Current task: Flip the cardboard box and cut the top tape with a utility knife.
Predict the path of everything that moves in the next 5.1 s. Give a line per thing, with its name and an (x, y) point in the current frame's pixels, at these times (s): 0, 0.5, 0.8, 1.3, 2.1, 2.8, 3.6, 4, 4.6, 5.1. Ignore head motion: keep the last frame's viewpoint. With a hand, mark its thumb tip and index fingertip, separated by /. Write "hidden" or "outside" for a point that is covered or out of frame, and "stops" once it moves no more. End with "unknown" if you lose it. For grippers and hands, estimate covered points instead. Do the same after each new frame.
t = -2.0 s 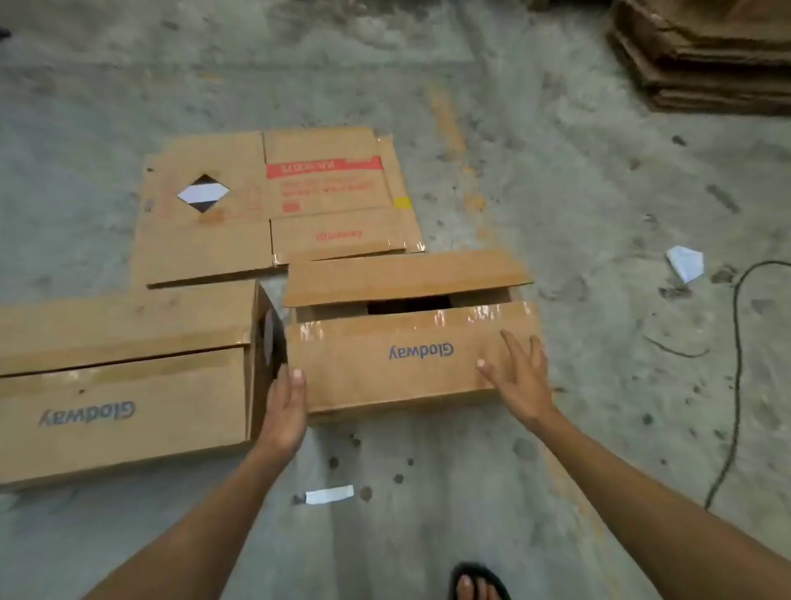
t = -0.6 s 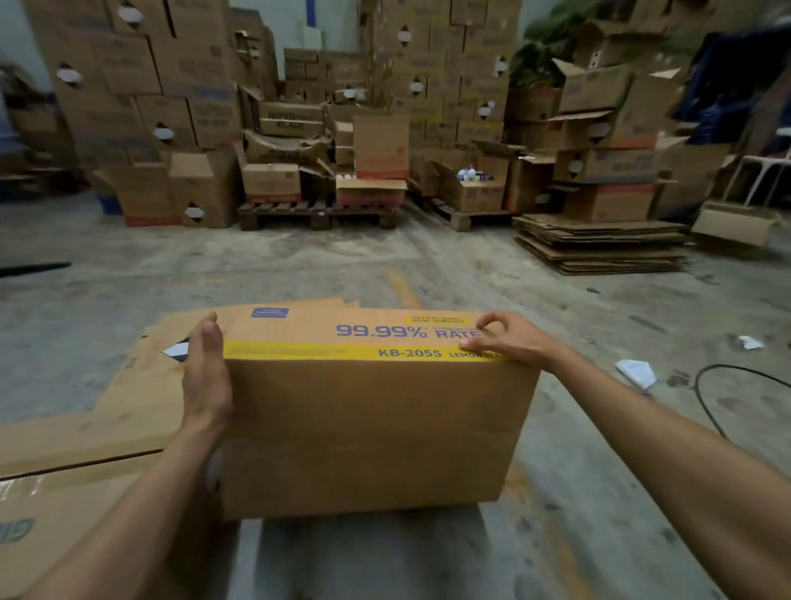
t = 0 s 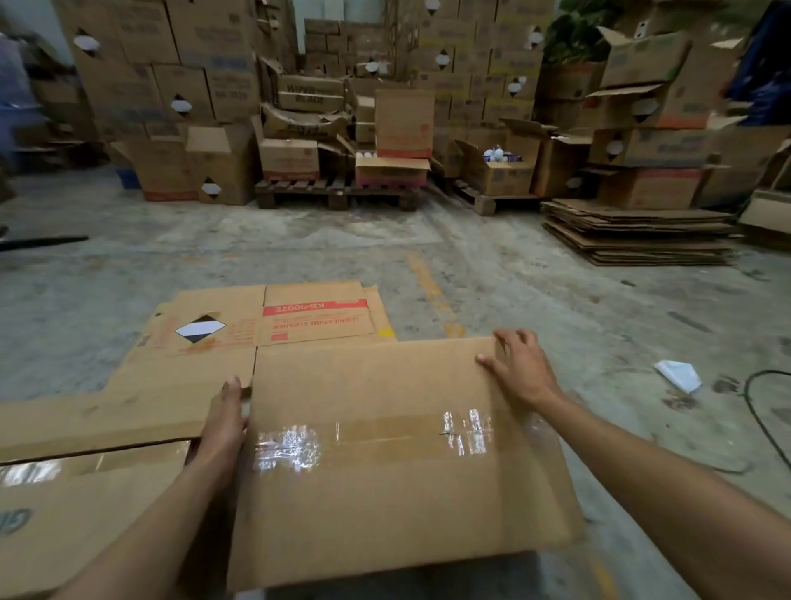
taped cardboard box with yellow stripe: (402, 458) (396, 444) (396, 431) (394, 449) (406, 443) (406, 443) (416, 477) (423, 472) (423, 482) (423, 482)
utility blade with white handle: outside outside outside outside outside (350, 531) (380, 452) (306, 429) (285, 441) (282, 444)
left hand: (236, 366)/(254, 378) (252, 397)/(273, 403) (241, 381)/(277, 400) (274, 403)/(277, 411) (288, 423)/(277, 408) (259, 429)/(252, 462) (256, 458)/(257, 493) (253, 452)/(262, 493) stops
right hand: (477, 356)/(494, 337) (465, 374)/(503, 339) (496, 373)/(518, 380) (458, 400)/(476, 382) outside (366, 538)/(360, 537) (382, 453)/(388, 458) (324, 427)/(323, 435) (290, 434)/(298, 429) (291, 433)/(290, 427)

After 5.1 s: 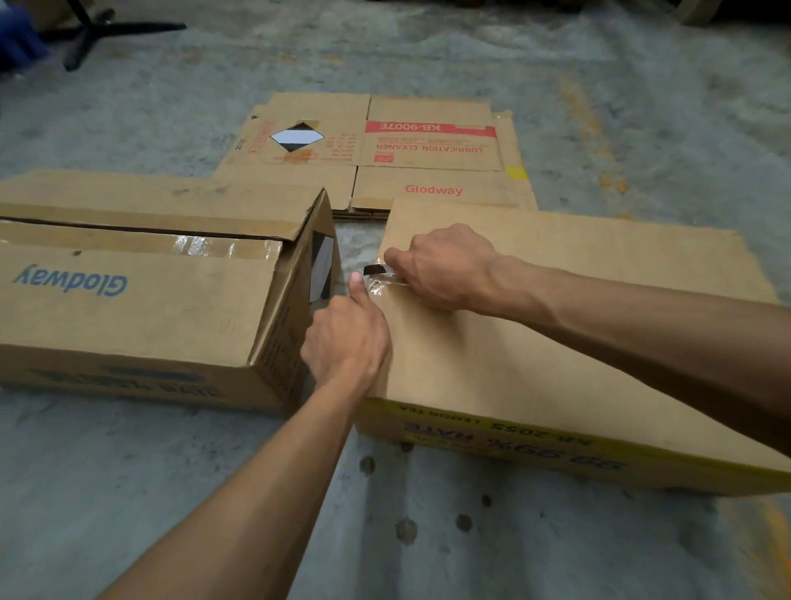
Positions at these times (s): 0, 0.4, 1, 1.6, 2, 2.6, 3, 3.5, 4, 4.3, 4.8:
taped cardboard box with yellow stripe: (575, 353) (575, 353) (575, 353) (575, 353) (575, 353) (575, 353) (575, 353) (548, 345) stops
utility blade with white handle: (388, 270) (389, 270) (427, 271) (496, 287) (584, 306) (648, 325) (655, 331) (612, 302) (727, 338) (728, 341) (721, 329)
left hand: (355, 269)/(356, 314) (350, 272)/(353, 313) (353, 271)/(352, 312) (356, 270)/(348, 309) (360, 271)/(347, 309) (360, 271)/(343, 314) (369, 257)/(352, 308) (552, 257)/(537, 239) (542, 283)/(530, 249) (553, 289)/(539, 259) (595, 318)/(575, 305)
right hand: (401, 257)/(398, 252) (408, 257)/(405, 258) (442, 259)/(438, 267) (506, 276)/(501, 279) (599, 292)/(618, 315) (664, 309)/(659, 322) (655, 317)/(655, 328) (611, 291)/(600, 293) (731, 325)/(728, 339) (736, 326)/(736, 339) (725, 312)/(734, 328)

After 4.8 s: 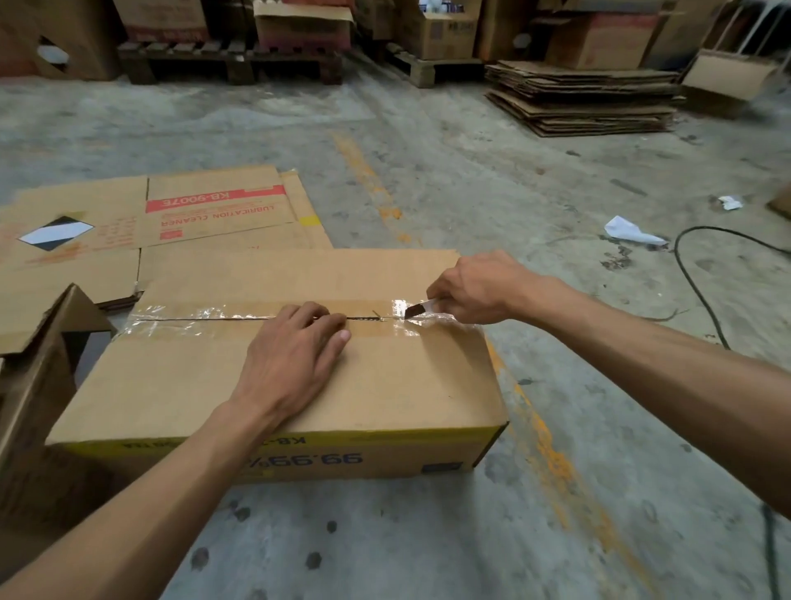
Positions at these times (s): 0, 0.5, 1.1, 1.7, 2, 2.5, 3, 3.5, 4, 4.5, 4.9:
utility blade with white handle: (426, 307) (426, 316) (421, 315) (417, 314) (418, 315) (452, 314) (471, 314) (479, 317) (480, 315) (490, 316) (489, 317)
left hand: (344, 329)/(341, 322) (358, 327)/(354, 322) (352, 327)/(352, 324) (349, 328)/(346, 324) (346, 328)/(342, 330) (347, 329)/(342, 332) (345, 332)/(341, 335) (409, 317)/(395, 304) (425, 320)/(413, 299) (428, 319)/(415, 296) (433, 320)/(417, 295)
right hand: (433, 293)/(445, 302) (436, 308)/(453, 319) (431, 305)/(449, 313) (429, 308)/(442, 316) (432, 303)/(428, 312) (466, 305)/(462, 311) (482, 301)/(475, 307) (495, 307)/(496, 317) (503, 306)/(495, 318) (513, 311)/(517, 322) (503, 311)/(511, 320)

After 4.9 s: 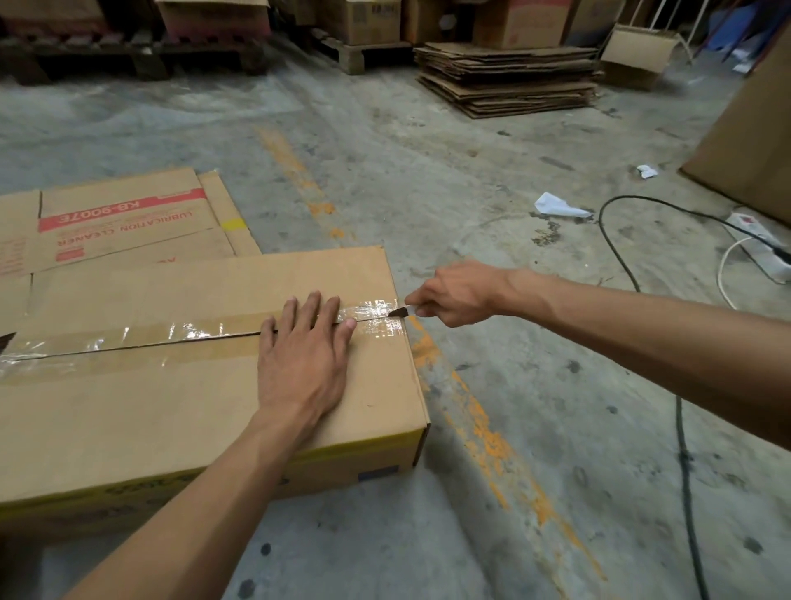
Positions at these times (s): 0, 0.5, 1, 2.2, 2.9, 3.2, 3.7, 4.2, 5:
taped cardboard box with yellow stripe: (195, 384) (195, 384) (195, 384) (238, 372) (223, 354) stops
utility blade with white handle: (409, 310) (413, 314) (414, 312) (421, 285) (423, 276) (415, 287) (412, 288) (411, 292) (406, 294)
left hand: (347, 321)/(333, 295) (347, 318)/(332, 295) (345, 318)/(334, 300) (356, 238)/(346, 254) (361, 232)/(357, 249) (368, 228)/(358, 247) (361, 239)/(358, 240) stops
right hand: (423, 302)/(431, 310) (414, 316)/(428, 323) (419, 311)/(437, 324) (425, 285)/(426, 296) (420, 271)/(422, 278) (416, 283)/(420, 294) (414, 284)/(415, 291) (417, 292)/(414, 301) (416, 299)/(411, 305)

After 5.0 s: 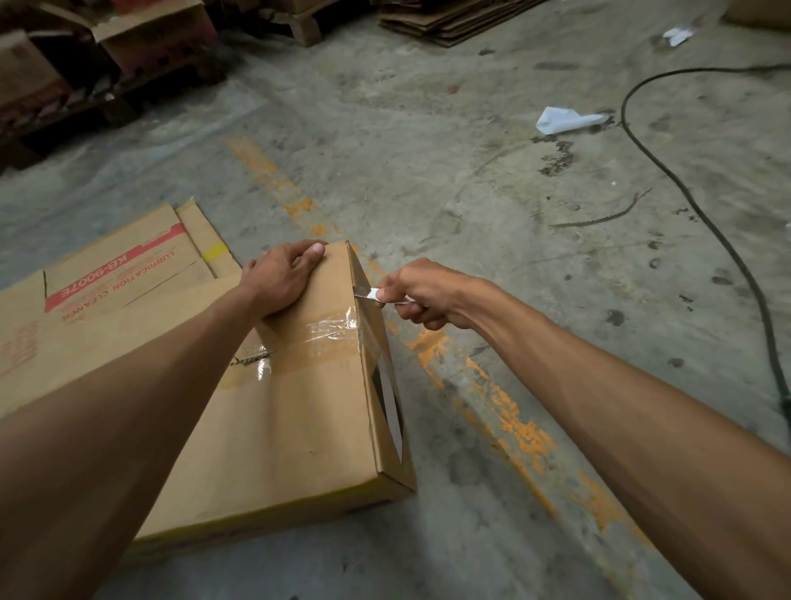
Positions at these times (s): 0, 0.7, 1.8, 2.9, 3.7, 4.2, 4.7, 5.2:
taped cardboard box with yellow stripe: (195, 406) (196, 405) (189, 404) (192, 406) (158, 441) (160, 452) (159, 458) (188, 426)
utility blade with white handle: (374, 294) (373, 295) (379, 332) (388, 367) (327, 312) (310, 298) (311, 279) (323, 248)
left hand: (319, 242)/(323, 242) (317, 242)/(322, 244) (315, 239)/(318, 246) (312, 240)/(316, 248) (244, 357)/(258, 361) (239, 343)/(242, 379) (217, 329)/(228, 370) (220, 284)/(240, 309)
right hand: (388, 296)/(385, 305) (379, 297)/(382, 307) (384, 334)/(389, 344) (388, 368)/(393, 386) (329, 313)/(330, 321) (313, 293)/(311, 293) (316, 279)/(314, 283) (325, 244)/(331, 254)

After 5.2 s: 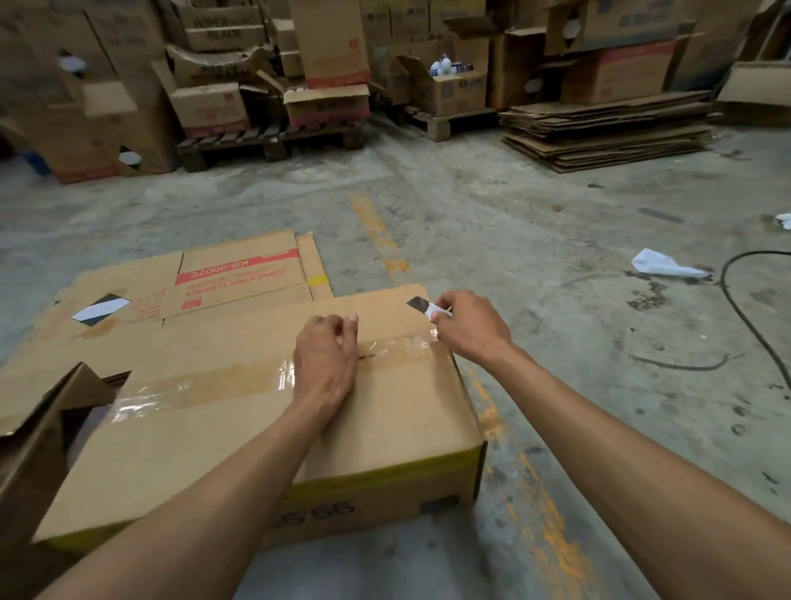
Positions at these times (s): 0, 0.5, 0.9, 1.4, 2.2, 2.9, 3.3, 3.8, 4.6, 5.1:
taped cardboard box with yellow stripe: (278, 418) (302, 420) (340, 410) (378, 396) (417, 349) (422, 353) stops
utility blade with white handle: (431, 310) (321, 369) (340, 340) (386, 376) (428, 375) (458, 448) (462, 449) (470, 443) (492, 432) (491, 426)
left hand: (347, 313)/(349, 337) (170, 380)/(163, 370) (205, 386)/(190, 376) (266, 347)/(261, 341) (377, 374)/(372, 343) (393, 366)/(386, 347) stops
right hand: (436, 308)/(435, 317) (332, 368)/(328, 366) (349, 343)/(347, 337) (399, 389)/(390, 385) (445, 385)/(441, 356) (456, 448)/(471, 453) (456, 447)/(471, 454) (465, 438)/(486, 446) (487, 424)/(506, 436) (484, 418)/(504, 432)

